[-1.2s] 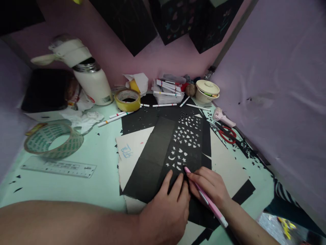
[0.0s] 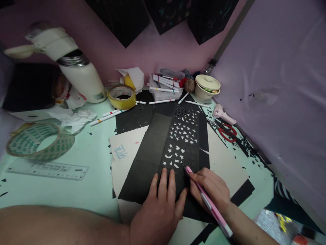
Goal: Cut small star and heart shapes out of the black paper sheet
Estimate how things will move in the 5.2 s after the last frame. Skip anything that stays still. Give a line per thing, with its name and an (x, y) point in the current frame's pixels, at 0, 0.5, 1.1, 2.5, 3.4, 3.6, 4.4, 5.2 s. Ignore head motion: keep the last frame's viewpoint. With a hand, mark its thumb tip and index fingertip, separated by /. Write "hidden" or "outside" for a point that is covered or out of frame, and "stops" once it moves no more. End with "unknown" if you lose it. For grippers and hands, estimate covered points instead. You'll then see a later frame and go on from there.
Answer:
pink craft knife: (208, 201) (202, 198) (205, 194) (204, 198) (217, 154) (208, 146) (207, 157) (202, 156)
black paper sheet with star and heart cutouts: (167, 164) (167, 164) (167, 164) (167, 164) (176, 159) (178, 156) (186, 160) (184, 155)
left hand: (185, 210)/(186, 188) (185, 209)/(185, 188) (183, 210)/(184, 189) (185, 214)/(186, 185) (180, 192)/(177, 185) (186, 175)/(174, 167) (182, 187)/(180, 144) (180, 180)/(177, 141)
right hand: (192, 180)/(188, 176) (188, 179)/(183, 178) (190, 176)/(187, 174) (188, 175)/(185, 176) (196, 158)/(190, 153) (189, 150)/(188, 155) (192, 168)/(187, 164) (184, 163)/(186, 166)

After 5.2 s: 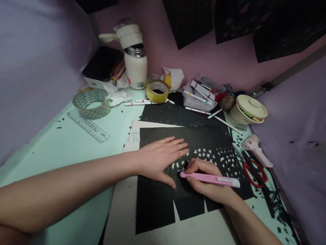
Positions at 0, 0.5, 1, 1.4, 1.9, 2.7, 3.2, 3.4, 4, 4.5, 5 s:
pink craft knife: (210, 179) (209, 178) (209, 177) (209, 177) (210, 178) (210, 178) (209, 179) (210, 179) (212, 186) (210, 195) (210, 195)

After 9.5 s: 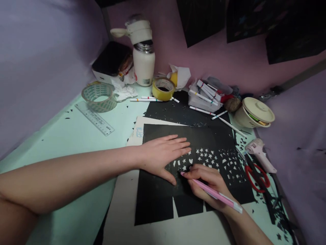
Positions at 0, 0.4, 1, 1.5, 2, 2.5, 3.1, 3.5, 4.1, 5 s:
pink craft knife: (211, 191) (213, 193) (213, 193) (216, 182) (195, 186) (205, 180) (247, 176) (217, 191) (209, 194) (201, 203)
right hand: (190, 180)/(183, 179) (190, 180)/(183, 180) (190, 181)/(183, 181) (196, 169)/(193, 160) (185, 176)/(179, 175) (197, 168)/(193, 168) (232, 158)/(224, 149) (201, 174)/(199, 164) (189, 174)/(187, 174) (184, 178)/(183, 178)

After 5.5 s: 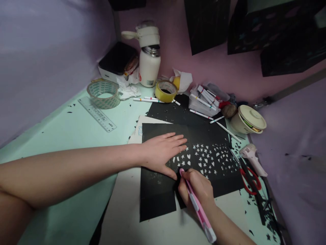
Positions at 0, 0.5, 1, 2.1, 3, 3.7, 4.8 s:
pink craft knife: (197, 203) (197, 205) (199, 201) (223, 185) (208, 194) (225, 177) (227, 183)
right hand: (184, 177)/(181, 182) (183, 178)/(180, 180) (183, 177)/(182, 177) (201, 166)/(201, 164) (187, 183)/(187, 182) (205, 162)/(204, 160) (207, 164)/(210, 160)

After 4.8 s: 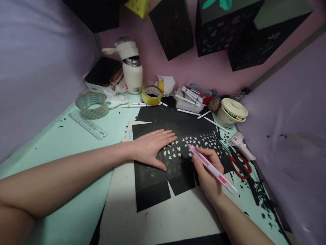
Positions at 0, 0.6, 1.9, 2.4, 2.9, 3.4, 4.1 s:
pink craft knife: (213, 169) (201, 178) (194, 186) (195, 190) stops
right hand: (194, 156)/(196, 151) (182, 165)/(184, 168) (178, 170)/(179, 175) stops

